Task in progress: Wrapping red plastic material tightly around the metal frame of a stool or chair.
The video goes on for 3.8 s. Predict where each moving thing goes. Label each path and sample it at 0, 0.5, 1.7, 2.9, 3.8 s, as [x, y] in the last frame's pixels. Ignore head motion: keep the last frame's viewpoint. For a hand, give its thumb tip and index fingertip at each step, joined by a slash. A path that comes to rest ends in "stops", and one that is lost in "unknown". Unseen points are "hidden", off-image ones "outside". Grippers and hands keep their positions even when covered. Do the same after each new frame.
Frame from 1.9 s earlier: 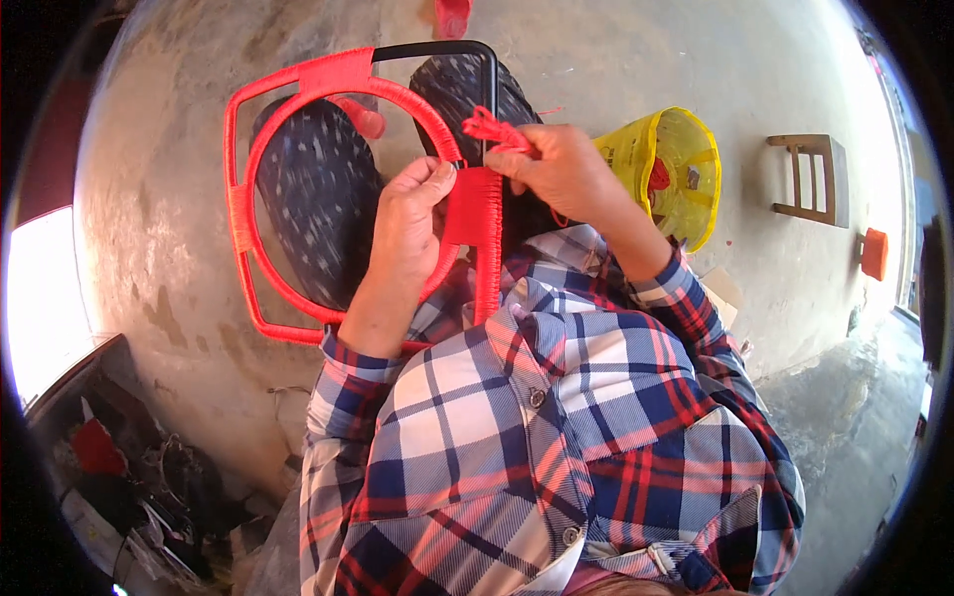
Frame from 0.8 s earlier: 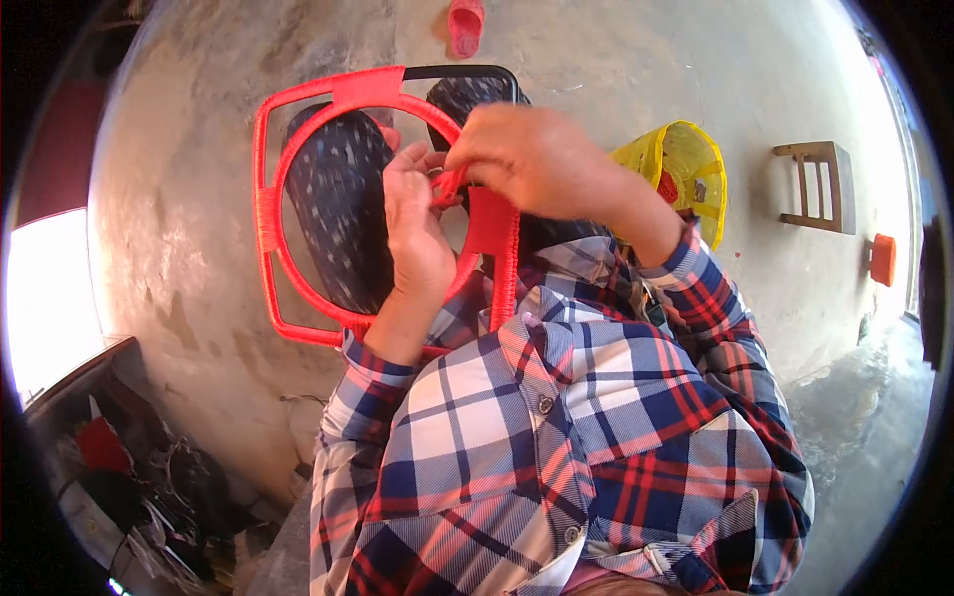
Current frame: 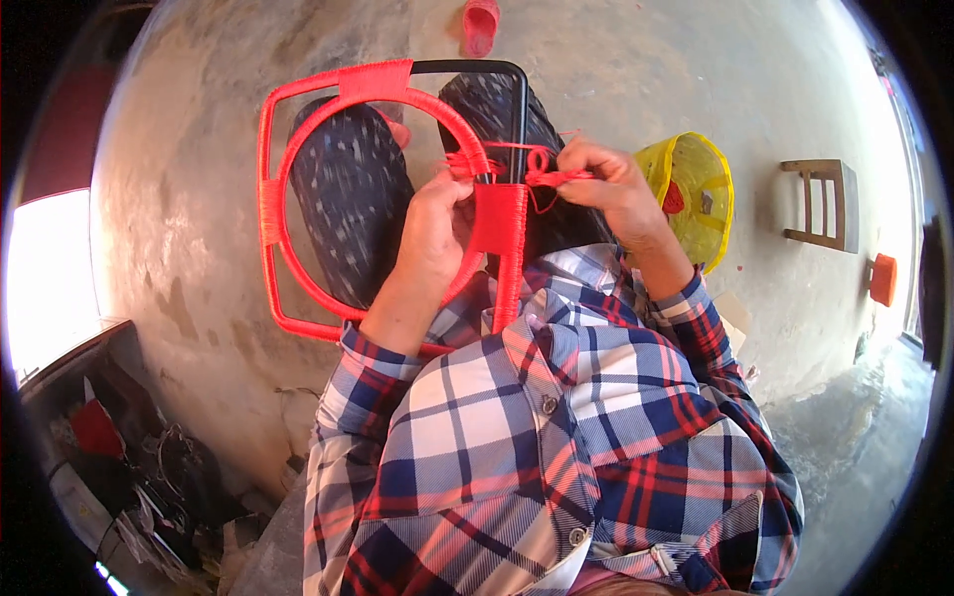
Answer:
bundle of red plastic cord: [514, 167] [716, 169] [772, 161] [597, 178] [595, 184]
left hand: [467, 186]/[480, 170] [468, 185]/[479, 165] [460, 173]/[471, 161] [429, 170]/[443, 162] [467, 187]/[490, 172]
right hand: [563, 188]/[572, 186] [725, 124]/[722, 120] [776, 132]/[769, 112] [636, 185]/[638, 174] [572, 183]/[581, 201]

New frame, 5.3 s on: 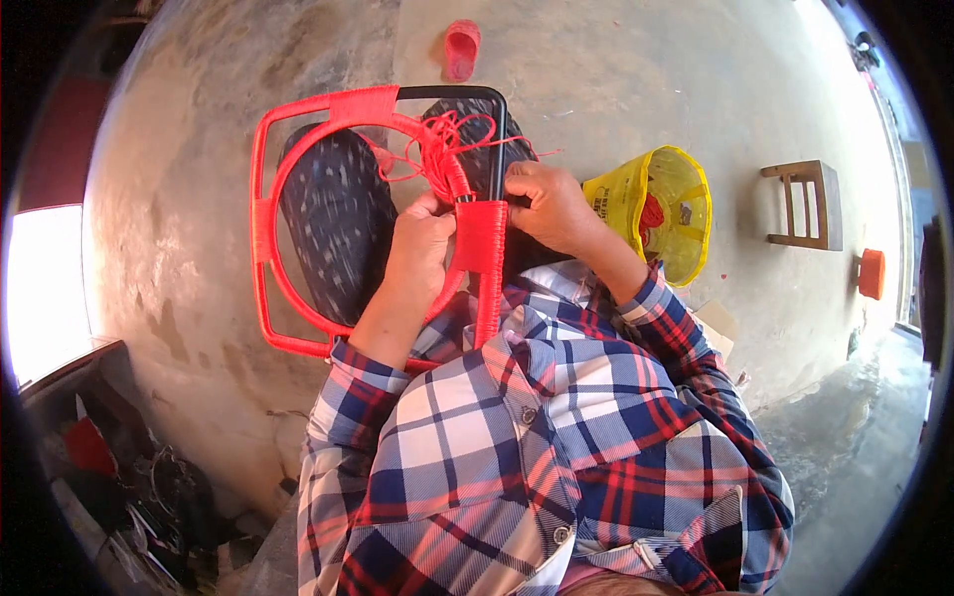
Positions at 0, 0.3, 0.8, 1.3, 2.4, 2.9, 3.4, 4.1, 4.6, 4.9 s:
bundle of red plastic cord: [444, 156] [571, 190] [612, 202] [613, 210] [466, 205] [743, 164] [604, 181] [605, 187] [600, 228] [592, 172]
left hand: [466, 213]/[467, 197] [458, 212]/[464, 193] [455, 207]/[463, 193] [462, 204]/[464, 195] [432, 188]/[444, 197] [418, 174]/[449, 166] [447, 206]/[474, 190] [448, 204]/[477, 190] [454, 207]/[476, 195] [448, 202]/[469, 191]
right hand: [496, 213]/[501, 197] [640, 195]/[639, 197] [606, 160]/[609, 165] [613, 162]/[612, 155] [475, 197]/[460, 172] [750, 128]/[736, 114] [578, 164]/[576, 173] [582, 176]/[582, 187] [582, 230]/[586, 239] [586, 168]/[580, 167]

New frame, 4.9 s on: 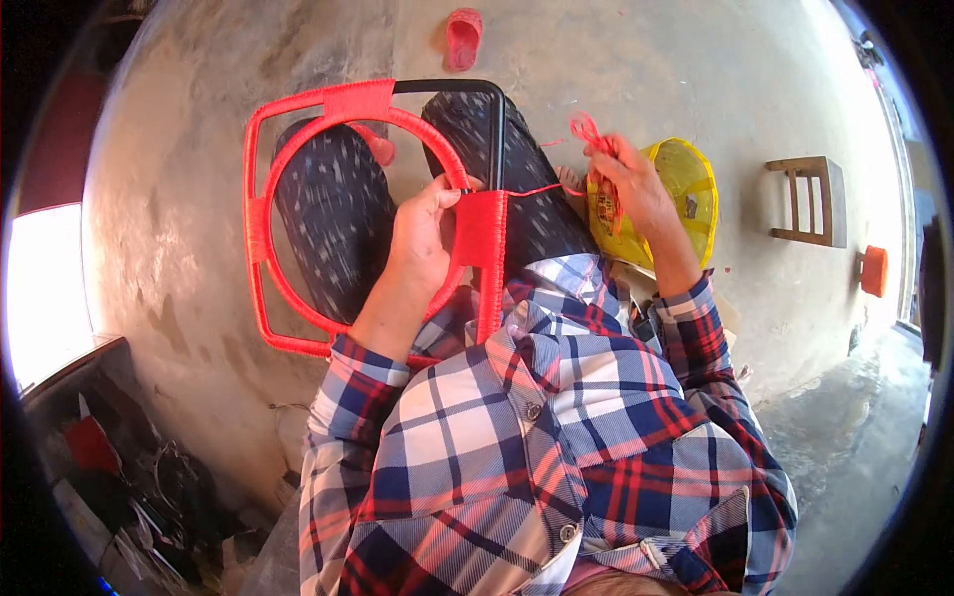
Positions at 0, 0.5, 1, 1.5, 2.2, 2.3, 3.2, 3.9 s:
bundle of red plastic cord: [599, 164] [455, 150] [559, 182] [548, 193] [772, 179] [786, 186] [467, 180] [666, 168]
left hand: [452, 193]/[473, 182] [448, 201]/[447, 175] [460, 203]/[466, 177] [474, 202]/[473, 192] [454, 191]/[478, 184] [457, 192]/[479, 184] [446, 186]/[455, 178] [411, 159]/[475, 161]
right hand: [594, 160]/[587, 159] [522, 160]/[529, 137] [597, 179]/[596, 190] [540, 188]/[540, 179] [791, 151]/[777, 134] [812, 170]/[802, 153] [483, 190]/[468, 160] [677, 128]/[662, 136]

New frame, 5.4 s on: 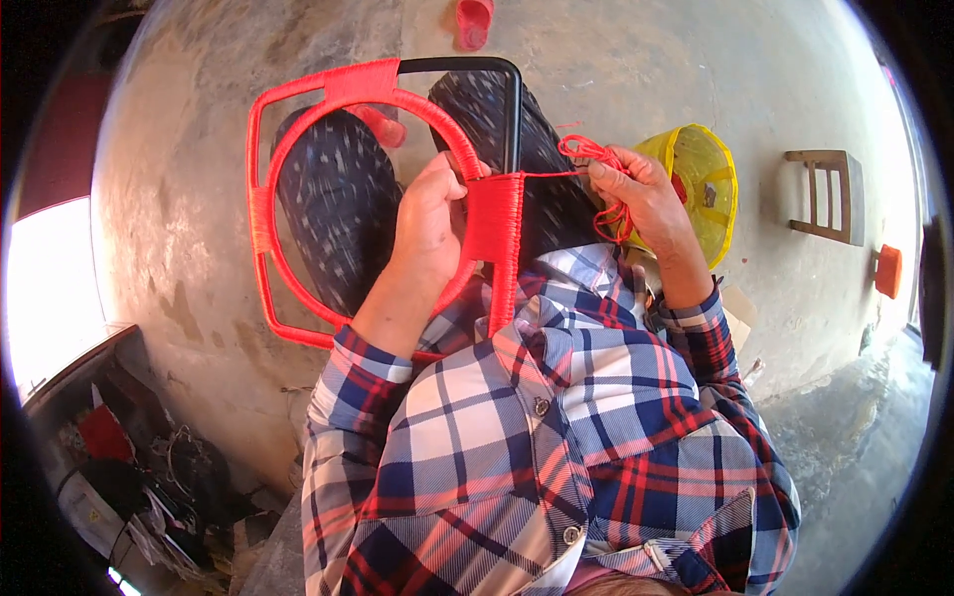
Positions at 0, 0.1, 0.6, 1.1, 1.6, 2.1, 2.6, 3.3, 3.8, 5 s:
bundle of red plastic cord: [602, 176] [601, 176] [593, 182] [608, 185] [606, 188] [597, 130] [470, 132] [735, 219] [553, 152] [633, 153]
left hand: [458, 183]/[475, 164] [459, 186]/[480, 164] [454, 186]/[478, 164] [456, 185]/[476, 165] [463, 186]/[481, 168] [464, 185]/[479, 164] [461, 188]/[458, 163] [465, 182]/[476, 155] [454, 154]/[470, 165] [486, 168]/[498, 159]
right hand: [594, 166]/[590, 178] [591, 170]/[588, 182] [581, 180]/[586, 195] [596, 174]/[600, 190] [596, 186]/[602, 202] [600, 121]/[588, 109] [541, 158]/[545, 143] [796, 215]/[790, 219] [537, 175]/[538, 196] [612, 164]/[618, 187]

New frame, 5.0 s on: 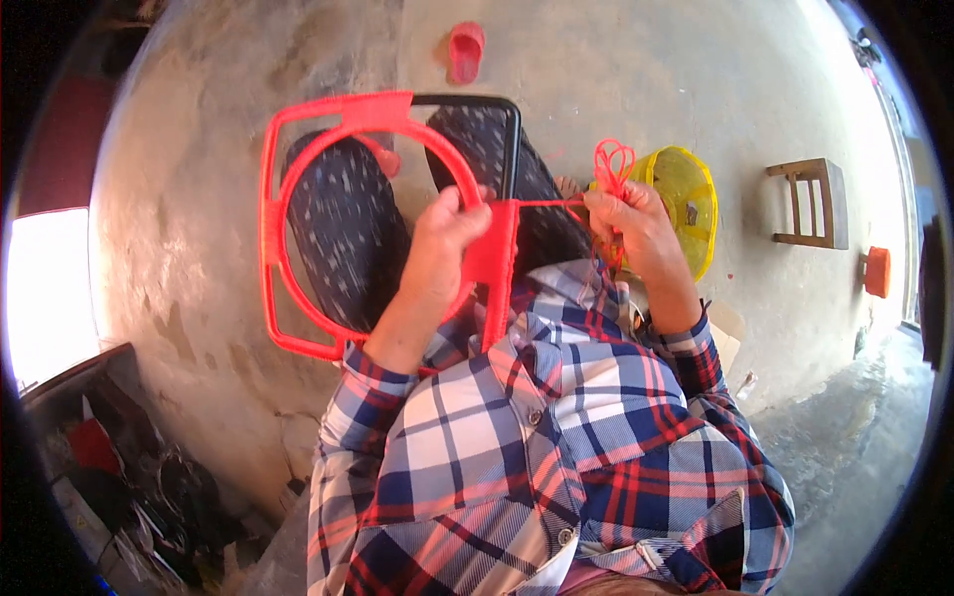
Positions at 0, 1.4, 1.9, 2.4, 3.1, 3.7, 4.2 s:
metal stool frame partly wrapped in red: [389, 231] [371, 228] [373, 230] [363, 234] [363, 237] [365, 232] [369, 245]
bundle of red plastic cord: [611, 186] [473, 173] [490, 140] [701, 201] [561, 214] [592, 163] [469, 162]
left hand: [481, 205]/[491, 197] [487, 199]/[497, 198] [485, 200]/[495, 199] [464, 191]/[467, 199] [463, 197]/[468, 199] [465, 202]/[467, 194] [449, 204]/[433, 158]
right hand: [592, 197]/[599, 218] [503, 180]/[501, 117] [485, 149]/[482, 142] [719, 172]/[710, 172] [545, 215]/[538, 224] [589, 160]/[578, 156] [478, 167]/[458, 135]

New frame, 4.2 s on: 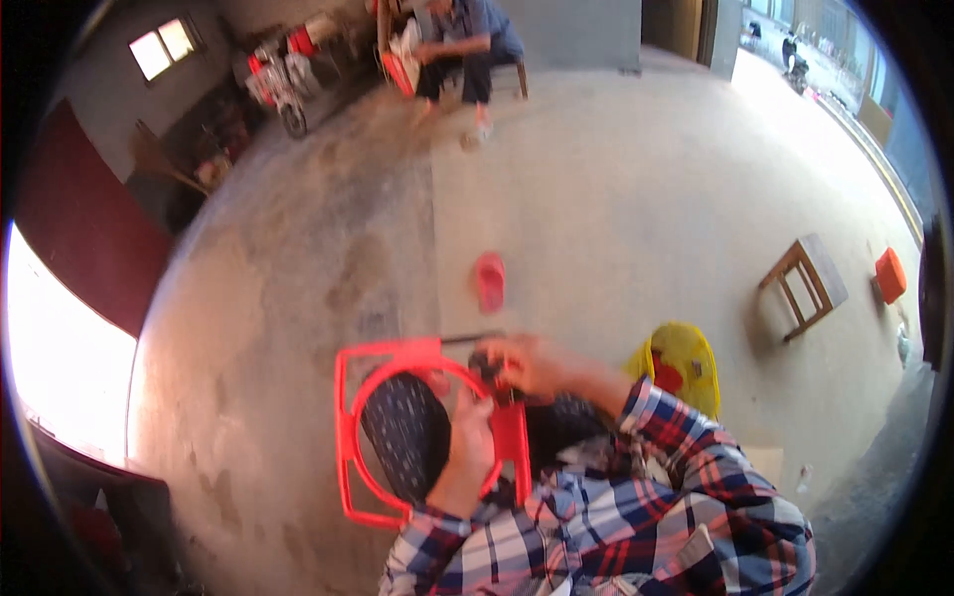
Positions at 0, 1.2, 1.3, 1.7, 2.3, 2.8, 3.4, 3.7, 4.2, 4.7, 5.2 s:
bundle of red plastic cord: [499, 368] [743, 425] [748, 416] [544, 470] [492, 341] [693, 351] [519, 332] [495, 376] [499, 362] [641, 417] [690, 381]
left hand: [488, 401]/[473, 368] [495, 385]/[501, 387] [493, 385]/[498, 385] [494, 387]/[499, 391] [512, 388]/[515, 386] [491, 381]/[494, 385] [481, 399]/[475, 379] [492, 397]/[478, 361] [490, 388]/[511, 374] [512, 390]/[516, 393] [508, 383]/[509, 387]
right hand: [506, 371]/[489, 349] [768, 407]/[759, 391] [770, 411]/[762, 394] [569, 459]/[550, 451] [500, 356]/[491, 341] [686, 355]/[680, 346] [541, 338]/[537, 328] [498, 379]/[494, 364] [528, 386]/[531, 376] [642, 419]/[644, 409] [696, 386]/[689, 367]

